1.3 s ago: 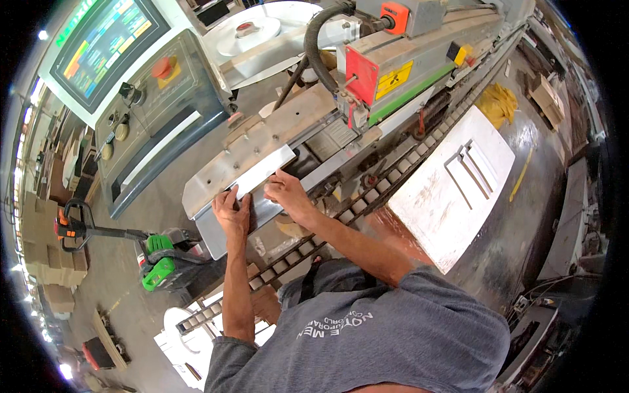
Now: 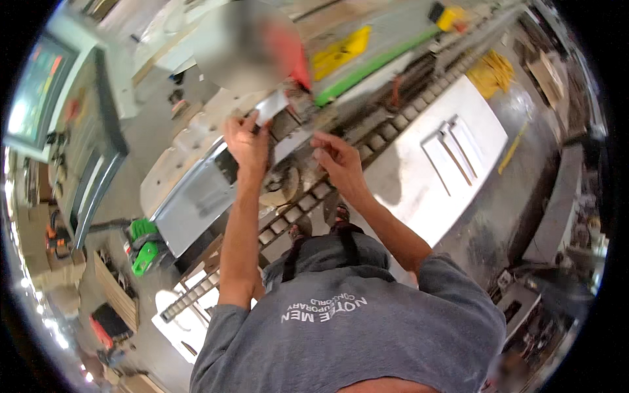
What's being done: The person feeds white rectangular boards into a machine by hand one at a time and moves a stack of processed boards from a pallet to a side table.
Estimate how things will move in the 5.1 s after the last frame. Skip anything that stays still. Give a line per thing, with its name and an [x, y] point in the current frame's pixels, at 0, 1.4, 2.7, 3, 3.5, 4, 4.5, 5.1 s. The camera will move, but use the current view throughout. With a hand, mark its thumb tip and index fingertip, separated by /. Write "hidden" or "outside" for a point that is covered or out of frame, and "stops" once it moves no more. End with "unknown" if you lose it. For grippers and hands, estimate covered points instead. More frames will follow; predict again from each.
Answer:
white rectangular board: hidden [235, 173] [209, 165] [225, 148] [259, 116] hidden hidden hidden
white rectangular board: hidden [455, 153] [455, 153] [455, 153] [455, 153] [453, 139] [441, 156] [216, 175]
left hand: [266, 124]/[256, 113] [229, 201]/[219, 187] [204, 189]/[191, 181] [215, 174]/[203, 166] [256, 132]/[243, 123] [254, 125]/[246, 115] [286, 171]/[270, 154] [222, 195]/[211, 179]
right hand: [318, 152]/[316, 136] [263, 175]/[259, 161] [217, 177]/[229, 179] [234, 159]/[245, 163] [282, 139]/[280, 127] [438, 135]/[446, 121] [436, 148]/[444, 139] [240, 188]/[243, 169]

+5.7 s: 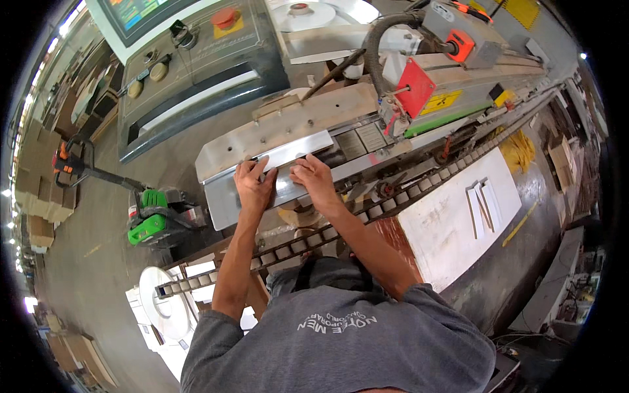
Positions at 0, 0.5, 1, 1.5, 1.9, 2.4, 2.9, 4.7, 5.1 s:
white rectangular board: [292, 151] [294, 151] [303, 146] [347, 131] [365, 124] hidden hidden hidden hidden
white rectangular board: [491, 201] [491, 201] [491, 201] [491, 201] [491, 201] [484, 197] [430, 188] [302, 147] [335, 135]
left hand: [273, 172]/[267, 159] [273, 172]/[267, 159] [281, 169]/[275, 157] [320, 151]/[318, 140] [351, 135]/[348, 123] [333, 163]/[331, 154] [392, 214]/[393, 184] [278, 169]/[274, 156] [311, 155]/[308, 143]
right hand: [296, 167]/[306, 171] [295, 167]/[296, 167] [301, 162]/[307, 167] [344, 144]/[351, 151] [393, 179]/[394, 162] [478, 203]/[488, 195] [436, 190]/[428, 178] [301, 164]/[309, 168] [338, 147]/[345, 153]

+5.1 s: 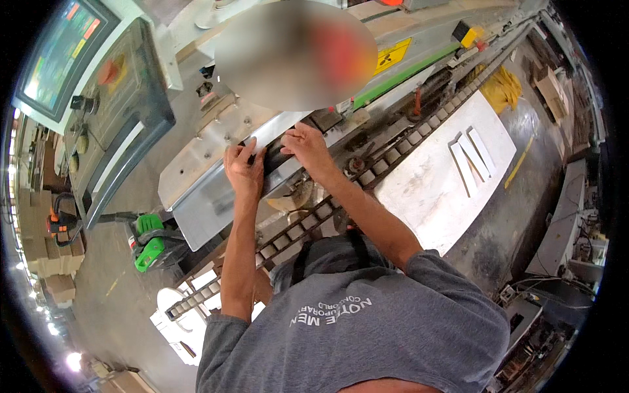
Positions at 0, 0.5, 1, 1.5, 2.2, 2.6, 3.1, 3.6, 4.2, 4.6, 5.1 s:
white rectangular board: [274, 129] [307, 106] hidden hidden hidden hidden hidden hidden hidden hidden hidden
white rectangular board: [473, 158] [473, 158] [466, 147] [483, 143] [250, 158] [247, 150] [250, 147] [291, 115] hidden hidden hidden
white rectangular board: [463, 169] [463, 169] [463, 169] [463, 169] [463, 169] [463, 169] [463, 169] [463, 169] [463, 169] [434, 182] [264, 156]
left hand: [262, 152]/[254, 142] [301, 117]/[295, 105] [291, 151]/[287, 142] [303, 174]/[295, 161] [242, 182]/[236, 165] [232, 179]/[222, 168] [234, 175]/[228, 164] [274, 143]/[269, 133] [309, 123]/[304, 114] [328, 189]/[321, 172] [259, 182]/[249, 160]
right hand: [284, 138]/[295, 142] [391, 159]/[391, 142] [466, 158]/[470, 148] [481, 143]/[489, 137] [263, 169]/[265, 156] [249, 167]/[262, 151] [252, 165]/[263, 164] [297, 126]/[305, 131] [449, 167]/[461, 150] [437, 180]/[433, 173] [275, 167]/[273, 159]

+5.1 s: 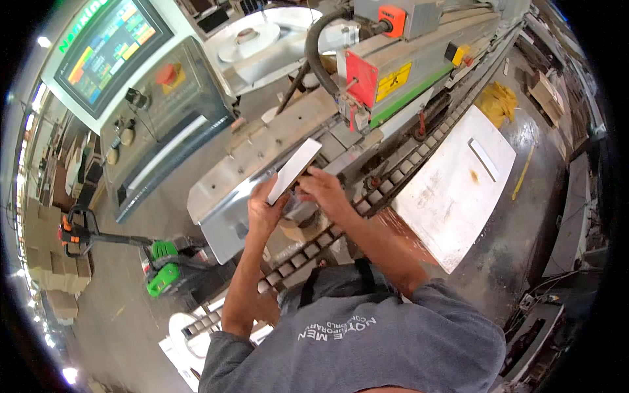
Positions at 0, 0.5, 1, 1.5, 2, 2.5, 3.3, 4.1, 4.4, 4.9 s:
white rectangular board: [294, 170] [276, 167] [274, 168] [294, 155] [321, 132] hidden hidden hidden hidden hidden
white rectangular board: [485, 159] [485, 159] [485, 159] [485, 159] [485, 159] [485, 159] [360, 166] [272, 169] [272, 172] [274, 166]
left hand: [287, 198]/[278, 177] [260, 192]/[253, 184] [256, 192]/[249, 184] [277, 182]/[270, 172] [312, 150]/[306, 142] [326, 156]/[321, 150] [337, 203]/[333, 182] [257, 199]/[247, 189] [259, 197]/[247, 188] [260, 194]/[252, 185]
right hand: [303, 182]/[300, 176] [272, 180]/[277, 174] [270, 182]/[274, 182] [294, 168]/[307, 170] [328, 144]/[327, 143] [467, 157]/[478, 144] [358, 174]/[348, 160] [265, 184]/[267, 182] [278, 199]/[281, 186] [273, 188]/[290, 189]

